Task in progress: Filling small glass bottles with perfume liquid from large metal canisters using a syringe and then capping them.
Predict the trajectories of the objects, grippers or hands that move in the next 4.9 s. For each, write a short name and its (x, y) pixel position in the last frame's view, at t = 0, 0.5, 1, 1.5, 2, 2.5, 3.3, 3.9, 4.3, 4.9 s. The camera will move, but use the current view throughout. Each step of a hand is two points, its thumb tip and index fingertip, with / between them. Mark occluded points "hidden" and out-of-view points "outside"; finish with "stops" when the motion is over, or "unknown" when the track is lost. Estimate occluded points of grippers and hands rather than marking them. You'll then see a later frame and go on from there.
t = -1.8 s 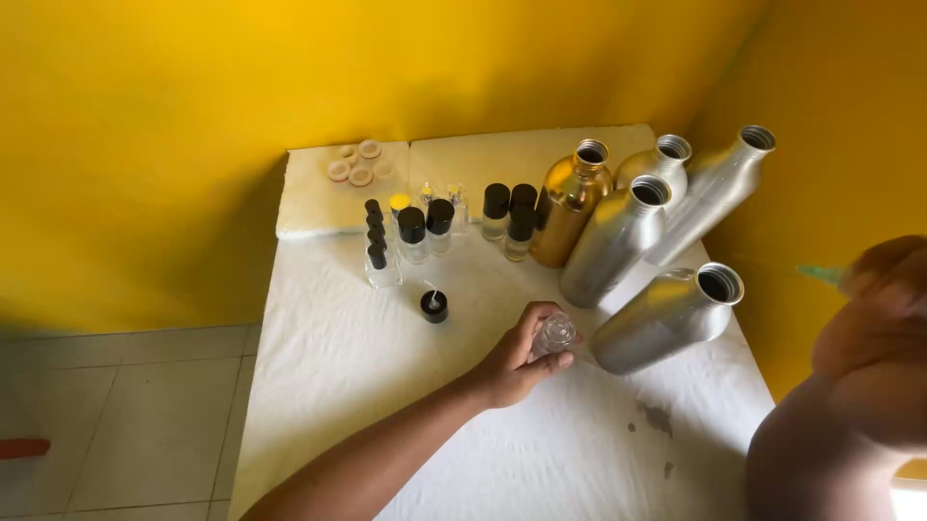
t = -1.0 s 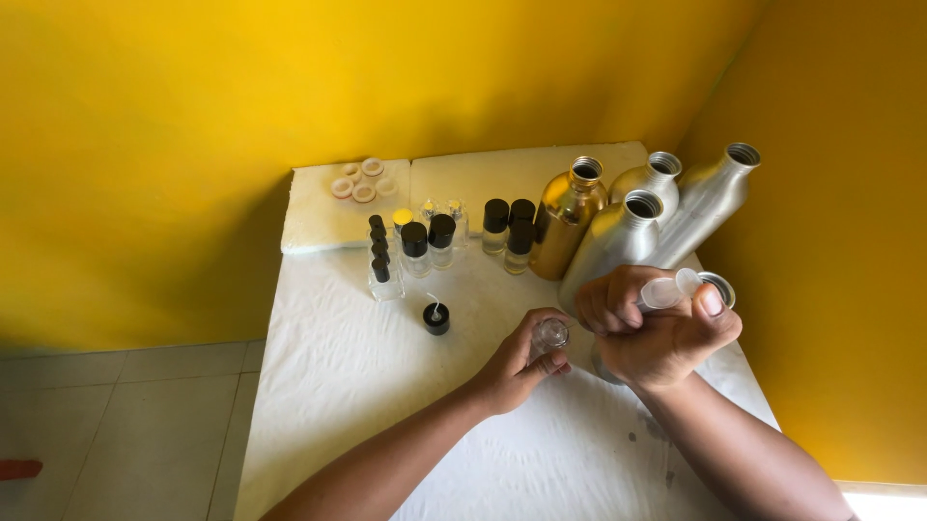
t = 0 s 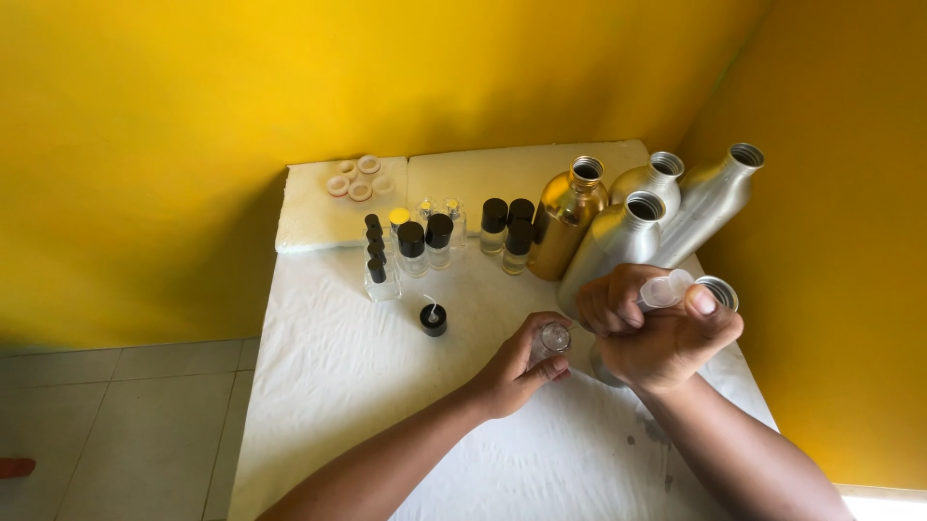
plastic syringe with green needle hub: (646, 302) (629, 299) (878, 322) (769, 266) (772, 243) (775, 265) (781, 277) (778, 276) (802, 259) (823, 428)
left hand: (566, 359)/(570, 325) (569, 361)/(568, 330) (556, 346)/(547, 318) (576, 371)/(560, 318) (578, 496)/(633, 427) (583, 470)/(633, 439) (590, 456)/(568, 459) (586, 432)/(552, 447) (584, 428)/(542, 444) (562, 374)/(536, 310)
right hand: (707, 305)/(643, 329) (682, 294)/(629, 323) outside/(892, 332) (801, 260)/(751, 273) (798, 239)/(755, 256) (796, 268)/(757, 285) (801, 284)/(769, 298) (799, 276)/(764, 295) (837, 261)/(794, 257) (750, 515)/(781, 485)

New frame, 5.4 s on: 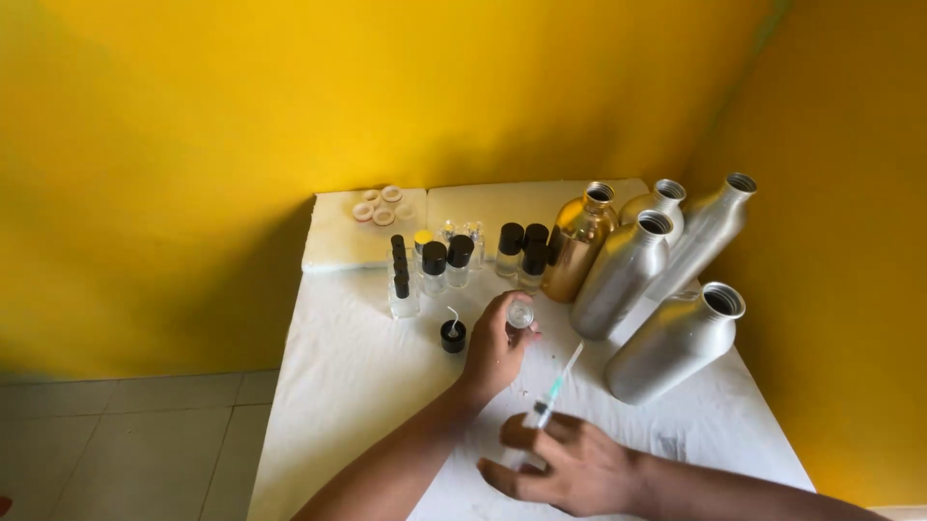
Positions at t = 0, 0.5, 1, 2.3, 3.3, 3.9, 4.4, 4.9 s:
small clear glass bottle: (519, 318) (526, 328) (533, 329) (534, 332) (535, 330) (536, 323) (559, 353) (525, 318)
plastic syringe with green needle hub: (533, 431) (559, 432) (563, 421) (568, 418) (567, 417) (590, 421) (818, 320) (810, 281)
left hand: (536, 332)/(530, 302) (531, 337)/(541, 308) (532, 340)/(547, 313) (534, 346)/(549, 315) (535, 345)/(548, 315) (557, 334)/(547, 317) (576, 364)/(576, 367) (539, 321)/(549, 296)
right hand: (518, 465)/(488, 466) (562, 470)/(558, 469) (558, 469)/(563, 465) (564, 472)/(576, 472) (560, 467)/(578, 472) (571, 484)/(577, 473) (846, 344)/(853, 439) (860, 338)/(850, 262)

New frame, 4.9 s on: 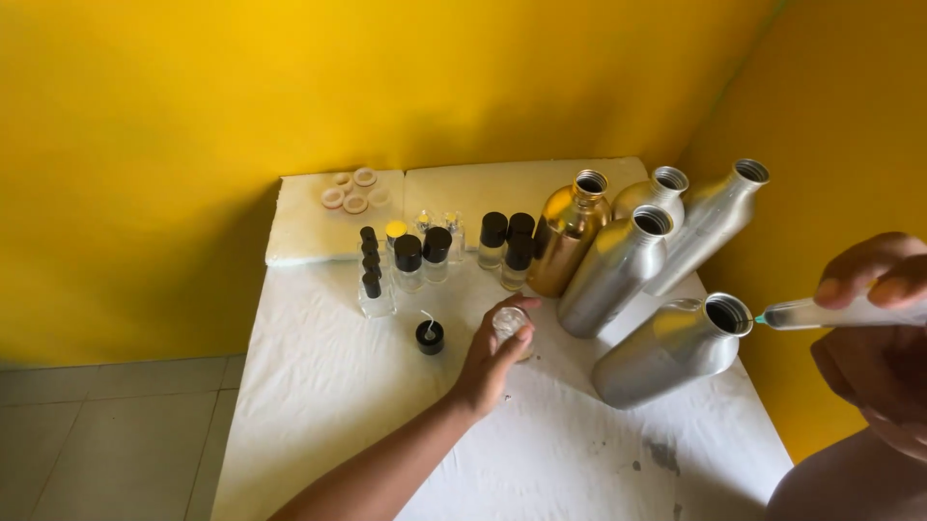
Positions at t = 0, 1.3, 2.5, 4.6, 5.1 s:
small clear glass bottle: (510, 329) (540, 356) (546, 356) (535, 348) (520, 339)
plastic syringe with green needle hub: (840, 311) (749, 266) (800, 266) hidden hidden
left hand: (525, 333)/(537, 302) (561, 365)/(561, 344) (567, 366)/(559, 360) (563, 363)/(553, 334) (545, 353)/(540, 322)
right hand: (898, 384)/(892, 293) (778, 259)/(746, 268) (848, 252)/(819, 269) unknown

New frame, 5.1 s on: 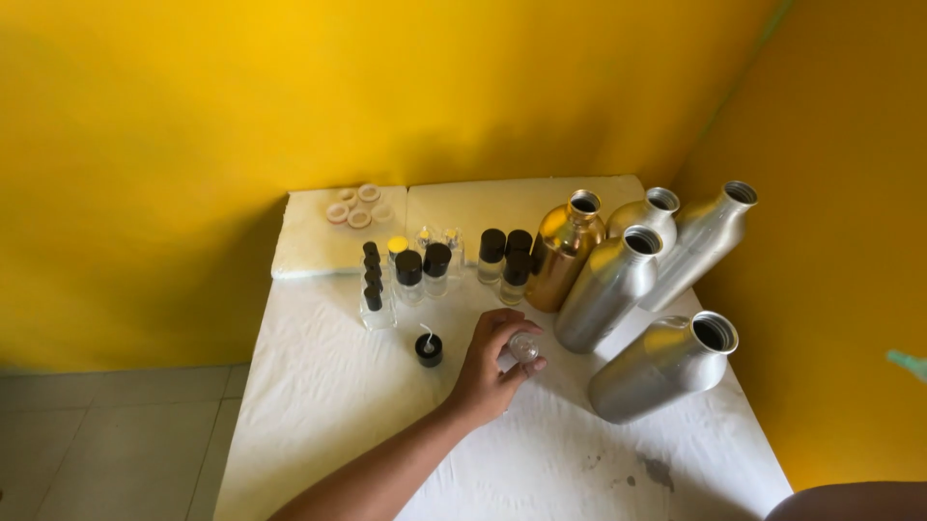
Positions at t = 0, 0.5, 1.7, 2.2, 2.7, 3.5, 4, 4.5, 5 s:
left hand: (544, 364)/(539, 334) (550, 361)/(539, 338) (525, 355)/(534, 329) (525, 351)/(528, 324) (521, 358)/(531, 340) stops

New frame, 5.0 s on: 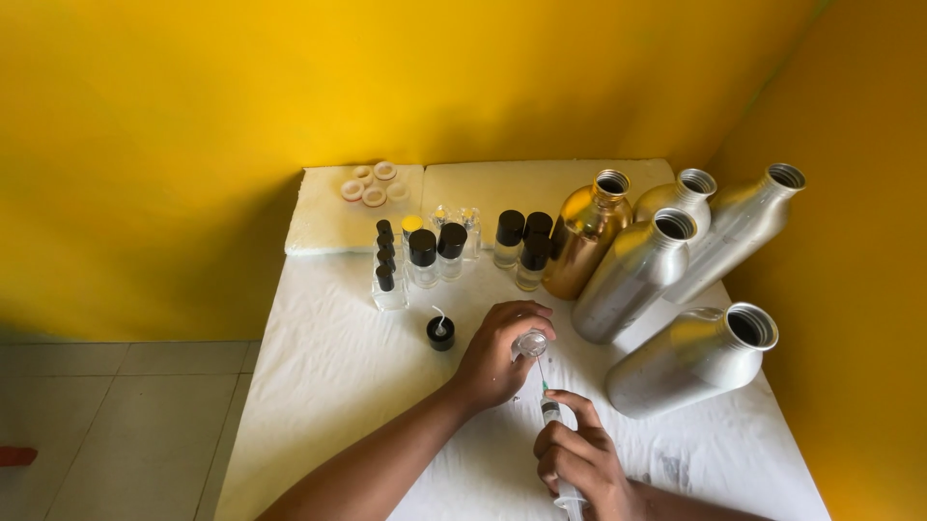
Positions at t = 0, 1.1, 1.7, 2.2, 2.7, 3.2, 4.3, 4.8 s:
small clear glass bottle: (529, 344) (528, 342) (535, 349) (533, 340) (529, 332) (551, 353) (554, 343) (551, 341)
plastic syringe with green needle hub: (561, 456) (550, 463) outside (891, 315) (855, 265) (820, 262) (893, 265) outside
left hand: (533, 354)/(548, 337) (543, 355)/(545, 335) (559, 361)/(551, 339) (548, 346)/(555, 336) (531, 336)/(545, 316) (568, 381)/(577, 344) (565, 357)/(575, 341) (565, 370)/(571, 341)
right hand: (539, 472)/(553, 486) outside/(540, 492) outside outside/(921, 280) (916, 239)/(850, 236) (863, 231)/(811, 236) outside/(906, 217) outside

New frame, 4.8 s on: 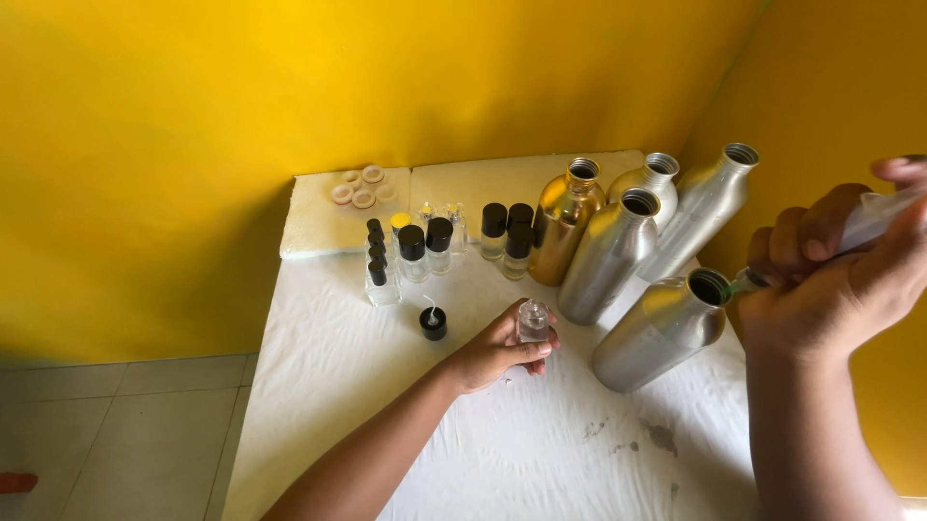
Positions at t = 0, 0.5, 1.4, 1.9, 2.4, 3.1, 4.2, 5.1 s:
small clear glass bottle: (532, 324) (541, 352) (551, 369) (551, 368) (551, 367) (552, 367) (530, 333) (530, 332)
plastic syringe with green needle hub: (840, 232) (852, 292) (655, 301) (662, 297) (660, 296) (651, 297) (768, 229) (770, 217)
left hand: (545, 350)/(550, 324) (563, 384)/(560, 352) (572, 394)/(560, 372) (574, 392)/(561, 371) (572, 393)/(559, 373) (573, 393)/(559, 373) (557, 347)/(547, 341) (557, 347)/(546, 344)
right hand: outside/(889, 184) outside/(881, 296) (727, 281)/(660, 331) (733, 277)/(672, 327) (726, 274)/(672, 320) (706, 272)/(662, 322) (827, 204)/(795, 197) (809, 183)/(769, 182)

